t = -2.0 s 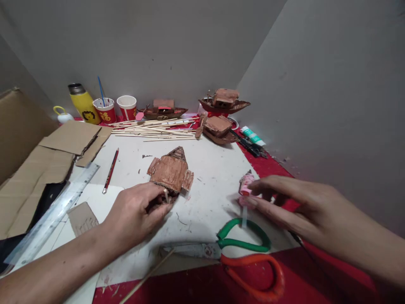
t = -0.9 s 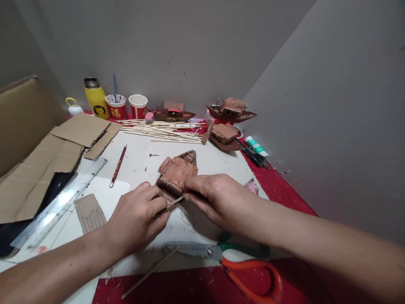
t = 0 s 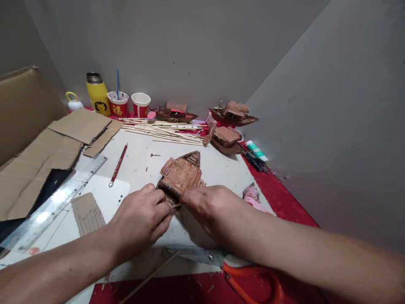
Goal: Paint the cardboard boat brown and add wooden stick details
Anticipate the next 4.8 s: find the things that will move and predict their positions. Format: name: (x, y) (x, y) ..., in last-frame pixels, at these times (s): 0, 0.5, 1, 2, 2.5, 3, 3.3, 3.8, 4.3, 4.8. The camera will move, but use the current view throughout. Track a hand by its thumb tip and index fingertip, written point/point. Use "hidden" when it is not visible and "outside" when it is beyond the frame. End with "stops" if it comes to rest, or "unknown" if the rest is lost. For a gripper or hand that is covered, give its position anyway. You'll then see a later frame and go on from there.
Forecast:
pink hot glue gun: (252, 198) (252, 198) (252, 198) (252, 198) (252, 198) (252, 198) (252, 198) (252, 198) (252, 198) (256, 207)
short wooden stick: hidden hidden (176, 206) (176, 204) (179, 200) (176, 205) (176, 204) (176, 202) (176, 203) (173, 197)
left hand: (171, 213)/(168, 218) (170, 213)/(166, 218) (169, 213)/(167, 216) (166, 212)/(168, 209) (177, 205)/(178, 205) (173, 206)/(177, 209) (174, 208)/(178, 208) (173, 208)/(174, 207) (173, 205)/(173, 209) (172, 208)/(171, 201)
right hand: (199, 212)/(188, 216) (188, 213)/(186, 222) (199, 213)/(188, 217) (204, 205)/(189, 197) (197, 199)/(183, 193) (193, 198)/(182, 192) (194, 200)/(185, 193) (208, 212)/(192, 191) (272, 215)/(255, 195) (264, 222)/(262, 209)

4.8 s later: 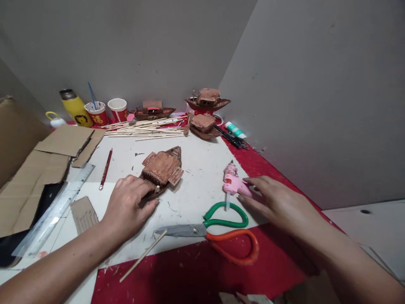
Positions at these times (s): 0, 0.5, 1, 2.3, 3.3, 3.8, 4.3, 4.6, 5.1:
pink hot glue gun: (235, 183) (251, 179) (231, 231) (198, 213) (228, 211) (236, 204) (233, 184) (232, 177) (235, 179)
short wooden stick: (157, 189) (159, 190) (161, 194) (164, 195) (163, 191) (161, 194) stops
left hand: (157, 198)/(156, 192) (154, 198)/(153, 196) (153, 200)/(155, 203) (154, 202)/(155, 207) (159, 197)/(161, 197) (158, 197)/(158, 201) stops
right hand: (241, 194)/(241, 183) (259, 182)/(251, 181) (223, 247)/(213, 232) (194, 224)/(201, 226) (213, 220)/(201, 215) (220, 212)/(210, 210) unknown

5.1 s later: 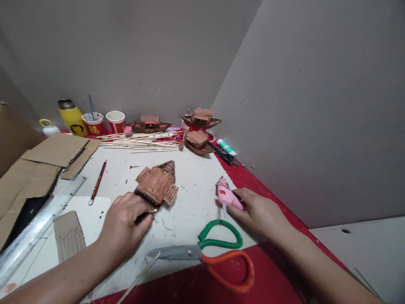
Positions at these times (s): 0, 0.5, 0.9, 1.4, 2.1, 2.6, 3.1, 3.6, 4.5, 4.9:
long wooden stick: (139, 278) (139, 278) (139, 278) (139, 278) (144, 277) outside (164, 279) (157, 224) (157, 218) (161, 226)
left hand: (149, 213)/(153, 217) (151, 215)/(150, 216) (149, 216)/(149, 211) (118, 224)/(109, 244) (133, 290)/(136, 296) outside/(160, 289) (162, 258)/(151, 258) (148, 219)/(140, 208) (146, 210)/(148, 197) (148, 211)/(155, 210)
right hand: (226, 202)/(230, 198) (229, 207)/(233, 196) (226, 223)/(221, 209) (182, 273)/(174, 265) (156, 265)/(155, 265) (153, 286)/(160, 284) (152, 283)/(160, 277) (162, 232)/(166, 243) (159, 222)/(157, 230) (165, 233)/(166, 242)

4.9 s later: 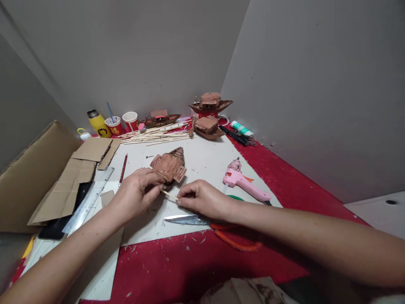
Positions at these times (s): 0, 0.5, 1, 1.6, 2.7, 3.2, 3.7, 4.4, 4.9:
pink hot glue gun: (242, 182) (242, 182) (242, 182) (242, 182) (242, 182) (242, 182) (242, 182) (239, 178) (247, 205)
long wooden stick: (173, 198) (197, 174) (190, 167) (190, 168) (206, 171) (255, 168) (196, 240) stops
left hand: (161, 186)/(167, 185) (160, 193)/(167, 189) (162, 193)/(165, 191) (162, 191)/(165, 194) (161, 193)/(162, 192) (159, 191)/(158, 181) (156, 191)/(157, 183) (154, 192)/(155, 179) (155, 195)/(158, 192)
right hand: (177, 203)/(178, 209) (196, 184)/(199, 184) (191, 174)/(191, 176) (190, 175)/(190, 176) (200, 178)/(204, 180) (250, 173)/(246, 179) (210, 212)/(202, 206) (244, 186)/(241, 175) (229, 215)/(208, 191)

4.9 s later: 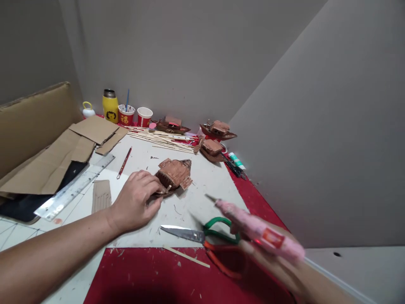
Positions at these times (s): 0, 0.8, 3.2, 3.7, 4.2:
pink hot glue gun: (259, 231) (196, 213) hidden hidden hidden
left hand: (160, 196)/(163, 193) (161, 197)/(166, 197) (169, 192)/(169, 195) stops
right hand: (235, 236)/(220, 207) (194, 219)/(198, 225) unknown

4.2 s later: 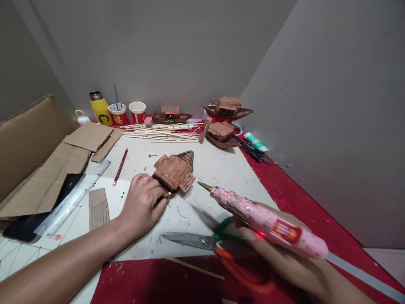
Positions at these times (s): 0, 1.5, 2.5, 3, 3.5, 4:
pink hot glue gun: hidden hidden (260, 188) (263, 199) stops
green and orange scissors: (213, 242) (213, 242) (213, 242) (213, 242) (212, 239) (222, 238)
small marked cardboard piece: (99, 209) (99, 209) (99, 209) (106, 202) (98, 200) (117, 202)
brown cardboard boat: (174, 172) (168, 179) stops
left hand: (165, 196)/(166, 201) (98, 198)/(99, 212) (125, 232)/(116, 237) (112, 211)/(96, 210) (97, 227)/(94, 207) (106, 239)/(121, 212)

